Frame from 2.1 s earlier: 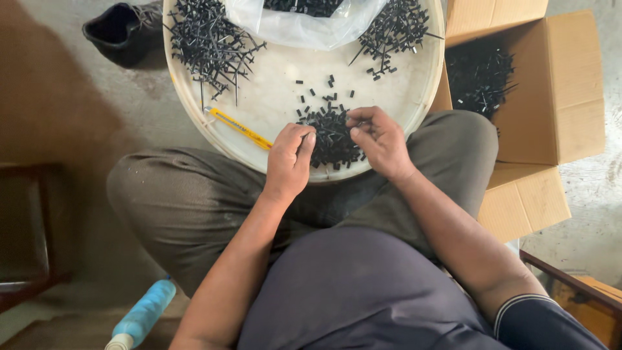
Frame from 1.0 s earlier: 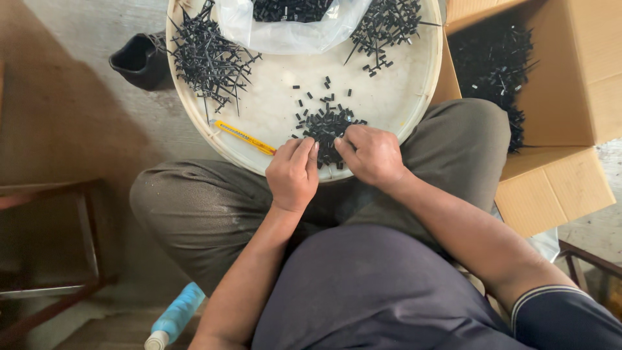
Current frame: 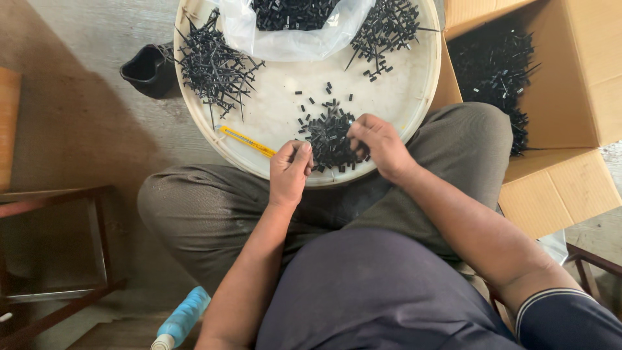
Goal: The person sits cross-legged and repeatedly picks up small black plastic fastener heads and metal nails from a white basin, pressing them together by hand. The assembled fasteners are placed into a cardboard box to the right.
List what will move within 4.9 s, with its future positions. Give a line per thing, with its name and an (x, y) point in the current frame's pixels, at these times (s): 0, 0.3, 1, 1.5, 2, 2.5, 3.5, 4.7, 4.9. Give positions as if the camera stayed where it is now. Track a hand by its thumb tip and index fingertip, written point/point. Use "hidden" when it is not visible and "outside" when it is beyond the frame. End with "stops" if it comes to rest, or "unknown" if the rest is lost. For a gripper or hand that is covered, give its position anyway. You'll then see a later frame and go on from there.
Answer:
black plastic sprue with small caps: hidden (361, 109) (325, 143) (326, 148) (324, 146) (323, 152) (326, 149) hidden hidden
black plastic sprue with small caps: hidden hidden (343, 93) (343, 93) (343, 93) (343, 93) (343, 93) (343, 93) (356, 99)
left hand: (307, 144)/(311, 153) (311, 150)/(316, 155) (319, 145)/(317, 145) (326, 152)/(322, 149) (320, 147)/(315, 146) (317, 146)/(311, 160) (323, 150)/(314, 157) (291, 143)/(300, 145) (307, 145)/(309, 144)
right hand: (355, 126)/(352, 136) (367, 120)/(374, 119) (336, 147)/(334, 142) (337, 147)/(337, 141) (352, 131)/(342, 135) (332, 156)/(336, 150) (333, 141)/(337, 145) (362, 123)/(366, 118) (357, 120)/(366, 112)

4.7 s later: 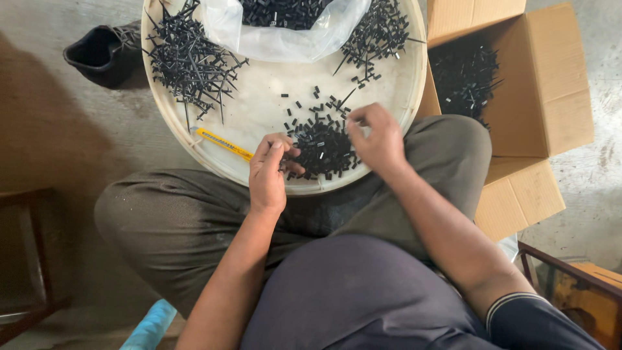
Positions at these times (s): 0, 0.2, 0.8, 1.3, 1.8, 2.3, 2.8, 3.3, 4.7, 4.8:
black plastic sprue with small caps: (343, 101) (346, 100) (327, 166) (344, 176) (344, 182) (350, 185) (349, 192) (323, 172) (333, 153) (317, 145)
left hand: (276, 144)/(286, 146) (293, 146)/(295, 145) (324, 149)/(324, 143) (337, 169)/(334, 167) (335, 172)/(332, 170) (345, 188)/(343, 185) (348, 179)/(339, 183) (323, 150)/(320, 154) (316, 153)/(311, 154) (311, 143)/(307, 147)
right hand: (349, 123)/(353, 118) (343, 120)/(352, 112) (342, 171)/(336, 166) (346, 156)/(346, 149) (354, 149)/(344, 153) (344, 162)/(337, 166) (359, 166)/(362, 166) (345, 166)/(353, 162) (322, 158)/(329, 153) (319, 156)/(328, 153)

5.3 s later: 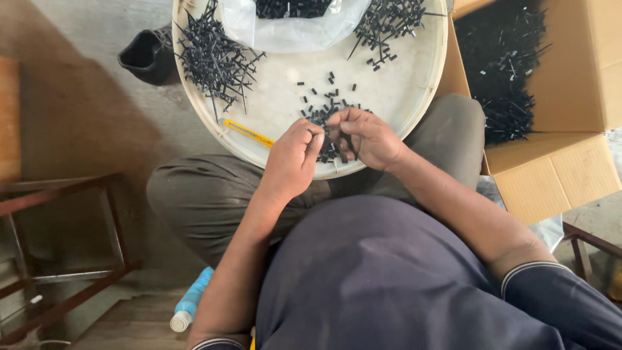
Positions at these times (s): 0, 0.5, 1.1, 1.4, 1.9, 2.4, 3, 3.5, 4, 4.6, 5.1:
black plastic sprue with small caps: (381, 59) (381, 59) (381, 61) (375, 70) (319, 136) (329, 139) (326, 139) (313, 144) (326, 141) (293, 133) (320, 141)
bunch of stripped black plastic sprues: hidden hidden (279, 157) (293, 158) (303, 140) (315, 150) (312, 146) (299, 140) (296, 139) (292, 137) (304, 143)
left hand: (321, 136)/(319, 139) (323, 152)/(325, 146) (283, 136)/(280, 136) (292, 136)/(297, 127) (318, 128)/(312, 125) (328, 140)/(321, 140) (323, 134)/(317, 136) (311, 127)/(314, 137) (330, 142)/(323, 138) (306, 124)/(310, 134) (324, 130)/(318, 132)
right hand: (345, 124)/(336, 123) (331, 122)/(336, 131) (397, 56)/(404, 62) (385, 65)/(391, 74) (335, 134)/(340, 137) (339, 123)/(347, 130) (333, 137)/(339, 146) (327, 149)/(336, 143) (331, 144)/(336, 152) (351, 123)/(349, 127) (332, 146)/(333, 138)

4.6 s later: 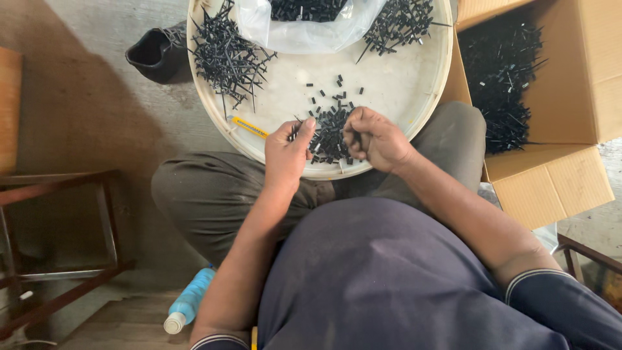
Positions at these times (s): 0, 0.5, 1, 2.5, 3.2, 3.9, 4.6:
black plastic sprue with small caps: (299, 127) (326, 137) (317, 138) (323, 142) hidden hidden hidden
black plastic sprue with small caps: hidden hidden hidden hidden hidden (383, 72) (342, 132)
bunch of stripped black plastic sprues: (295, 133) (308, 139) (312, 143) hidden (275, 146) (280, 153) (323, 134)
left hand: (311, 121)/(313, 131) (329, 127)/(322, 128) (325, 130)/(321, 127) (327, 131)/(318, 132) (276, 128)/(275, 124) (287, 136)/(290, 132) (341, 124)/(334, 124)
right hand: (355, 122)/(352, 126) (335, 144)/(336, 136) (343, 129)/(339, 122) (328, 141)/(338, 146) (365, 119)/(360, 110) (390, 82)/(392, 74) (356, 145)/(349, 137)

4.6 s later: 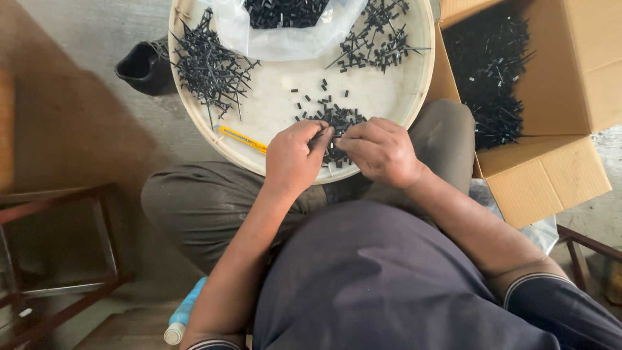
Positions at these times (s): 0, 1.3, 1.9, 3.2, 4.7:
black plastic sprue with small caps: (333, 137) (314, 139) (327, 141) (321, 148) hidden
bunch of stripped black plastic sprues: (315, 140) (299, 142) (305, 146) (314, 152) (272, 159)
left hand: (332, 130)/(326, 130) (314, 132)/(314, 141) (320, 133)/(310, 142) (323, 139)/(312, 148) (271, 136)/(272, 140)
right hand: (348, 149)/(341, 142) (334, 153)/(342, 149) (339, 144)/(335, 135) (328, 146)/(335, 153) (355, 66)/(357, 57)

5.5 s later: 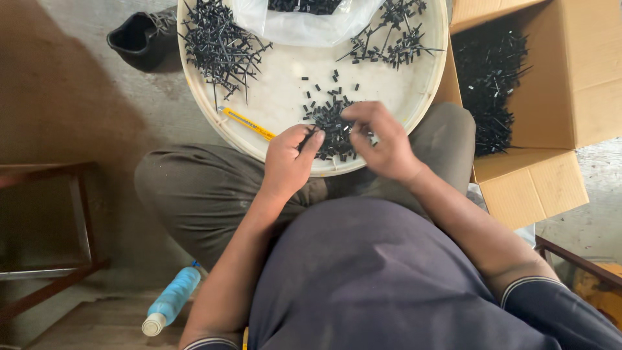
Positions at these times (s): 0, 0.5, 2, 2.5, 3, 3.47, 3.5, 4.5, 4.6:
black plastic sprue with small caps: (316, 131) (335, 142) hidden hidden hidden hidden hidden hidden hidden
bunch of stripped black plastic sprues: (305, 141) (323, 150) (245, 62) hidden hidden hidden hidden hidden hidden
black plastic sprue with small caps: hidden hidden (367, 128) (365, 131) (329, 135) (307, 128) (308, 128) (328, 139) (327, 139)
left hand: (322, 134)/(320, 135) (338, 144)/(331, 140) (226, 56)/(225, 46) (222, 72)/(205, 43) (330, 134)/(326, 141) (315, 124)/(314, 134) (316, 125)/(314, 135) (325, 130)/(313, 142) (326, 131)/(313, 141)
right hand: (355, 129)/(349, 114) (348, 127)/(348, 132) (368, 124)/(367, 132) (367, 130)/(368, 139) (337, 141)/(340, 147) (351, 127)/(345, 125) (350, 129)/(344, 125) (344, 124)/(335, 137) (343, 124)/(333, 137)

